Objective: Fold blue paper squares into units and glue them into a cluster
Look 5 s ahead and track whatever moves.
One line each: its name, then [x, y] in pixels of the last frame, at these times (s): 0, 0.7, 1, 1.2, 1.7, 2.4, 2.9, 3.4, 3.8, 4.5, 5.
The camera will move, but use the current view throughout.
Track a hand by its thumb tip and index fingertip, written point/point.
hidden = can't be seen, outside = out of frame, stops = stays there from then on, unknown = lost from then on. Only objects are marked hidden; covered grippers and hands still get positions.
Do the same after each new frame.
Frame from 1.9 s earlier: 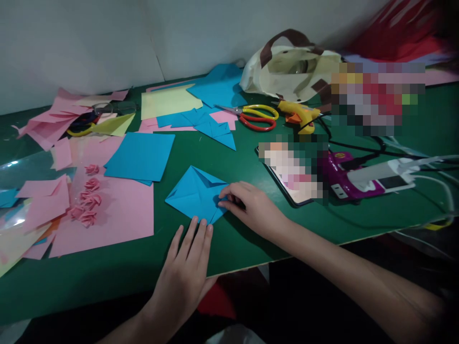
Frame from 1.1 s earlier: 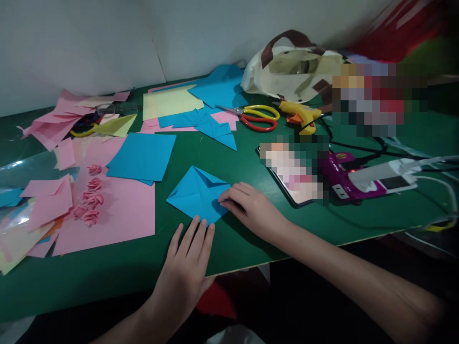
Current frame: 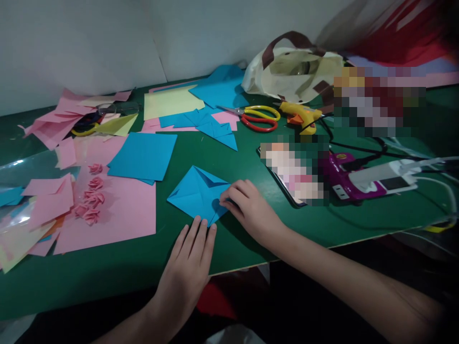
folded blue paper: [201, 195] [201, 195] [202, 194] [202, 195] [204, 196] [216, 190] [216, 216] [218, 211] [217, 206] [213, 211] [215, 207]
left hand: [209, 255]/[214, 228] [213, 255]/[214, 226] [211, 253]/[213, 225] [211, 254]/[213, 226] [224, 267]/[210, 230] [202, 223]/[209, 219] [204, 216]/[207, 207] [201, 199]/[202, 183] [203, 202]/[206, 181] [222, 222]/[206, 181] [226, 214]/[209, 188]
right hand: [223, 201]/[221, 205] [228, 223]/[216, 221] [234, 222]/[218, 217] [247, 210]/[229, 203] [232, 216]/[223, 206] [217, 211]/[212, 209] [205, 202]/[195, 191] [209, 200]/[204, 180] [211, 199]/[204, 176] [213, 192]/[208, 186] [218, 184]/[212, 177]

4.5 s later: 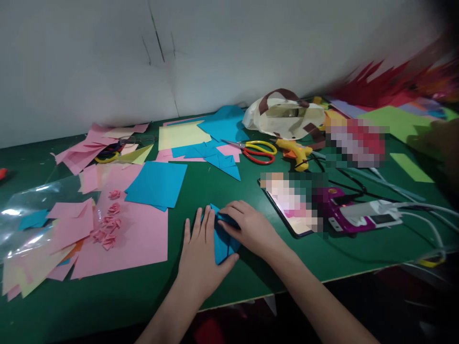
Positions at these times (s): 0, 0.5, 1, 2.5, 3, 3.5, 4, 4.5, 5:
left hand: [230, 250]/[216, 211] [234, 242]/[218, 216] [234, 241]/[218, 211] [234, 240]/[222, 212] [236, 239]/[219, 210] [234, 240]/[222, 211] [234, 240]/[224, 212] [233, 242]/[231, 218] [236, 242]/[232, 222]
right hand: [222, 221]/[217, 214] [227, 213]/[220, 206] [234, 214]/[220, 212] [238, 218]/[221, 213] [241, 218]/[223, 215] [241, 220]/[226, 214] [241, 222]/[226, 215] [238, 219]/[219, 208] [238, 219]/[231, 214]

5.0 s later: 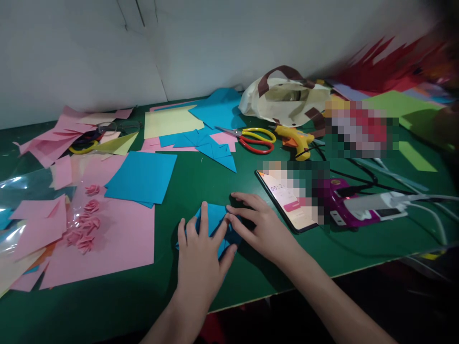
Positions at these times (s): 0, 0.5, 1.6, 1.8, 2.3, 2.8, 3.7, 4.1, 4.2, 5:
folded blue paper: [214, 229] [220, 237] [217, 239] [218, 240] [218, 238] [213, 243] [207, 242] [205, 226] [205, 226] [206, 219]
left hand: [230, 241]/[226, 218] [229, 240]/[214, 207] [225, 241]/[213, 210] [227, 241]/[214, 210] [233, 249]/[219, 213] [198, 254]/[211, 229] [187, 258]/[194, 243] [184, 238]/[191, 237] [181, 234]/[187, 230] [221, 258]/[208, 221]
right hand: [232, 216]/[225, 210] [229, 218]/[219, 206] [223, 236]/[210, 221] [228, 239]/[214, 229] [237, 244]/[224, 234] [233, 255]/[225, 236] [231, 253]/[226, 241] [234, 234]/[224, 227] [233, 229]/[222, 217] [214, 229]/[214, 204]

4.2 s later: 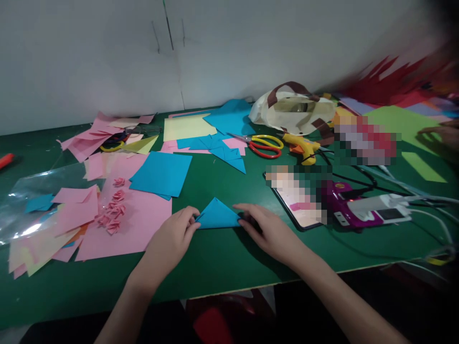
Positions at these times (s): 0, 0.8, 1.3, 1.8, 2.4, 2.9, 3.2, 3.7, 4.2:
folded blue paper: [217, 216] [217, 212] [215, 216] [217, 213] [218, 227] [226, 229] [221, 217] stops
left hand: [197, 221]/[201, 219] [230, 248]/[219, 214] [205, 223]/[203, 216] [199, 227]/[197, 218] [214, 234]/[216, 236] [215, 235]/[212, 220] [215, 225]/[211, 228] [207, 212]/[199, 209] [212, 227]/[208, 212]
right hand: [242, 220]/[232, 210] [224, 220]/[225, 199] [229, 219]/[235, 220] [243, 215]/[238, 215] [226, 226]/[224, 229] [246, 216]/[236, 230] [244, 210]/[231, 201] [228, 223]/[220, 217] [231, 219]/[229, 208]

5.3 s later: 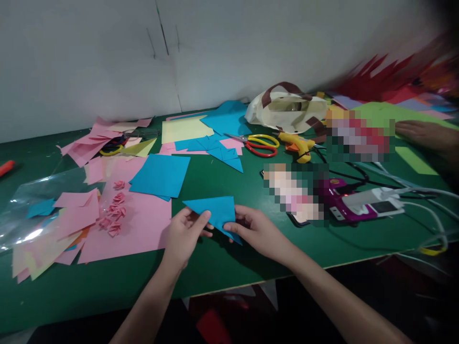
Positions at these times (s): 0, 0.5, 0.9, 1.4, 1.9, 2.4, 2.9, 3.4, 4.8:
left hand: [212, 210]/[207, 212] [204, 219]/[203, 224] [210, 223]/[208, 216] [205, 217]/[205, 222] [202, 222]/[210, 226] [206, 222]/[212, 222] [203, 235]/[213, 222] stops
right hand: [222, 225]/[217, 222] [233, 218]/[225, 216] [225, 220]/[220, 207] [229, 215]/[224, 214] [232, 218]/[224, 224] [232, 223]/[223, 221] [232, 224]/[223, 220] [234, 227]/[225, 222] [229, 230]/[220, 227]

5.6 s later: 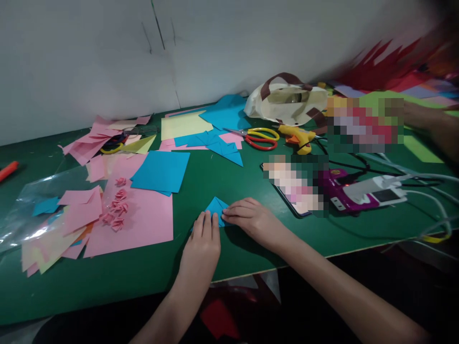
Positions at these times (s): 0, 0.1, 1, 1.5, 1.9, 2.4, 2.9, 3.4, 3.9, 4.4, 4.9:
yellow hot glue gun: [298, 137] [298, 137] [298, 137] [298, 137] [298, 137] [297, 133] [269, 132] [232, 189] [234, 191] [242, 189] [231, 197]
left hand: [207, 233]/[216, 216] [210, 236]/[217, 218] [209, 238]/[219, 221] [201, 242]/[221, 224] [195, 247]/[220, 223] [201, 234]/[216, 225] [198, 219]/[206, 213] [195, 218]/[202, 208] [196, 219]/[203, 208] [200, 218]/[202, 208] [203, 220]/[202, 208]
right hand: [230, 223]/[220, 220] [230, 222]/[219, 220] [228, 224]/[221, 221] [233, 220]/[219, 222] [284, 127]/[288, 134] [292, 137]/[294, 139] [278, 147]/[279, 139] [234, 198]/[240, 188] [243, 196]/[243, 188] [251, 197]/[255, 191] [243, 200]/[246, 195]

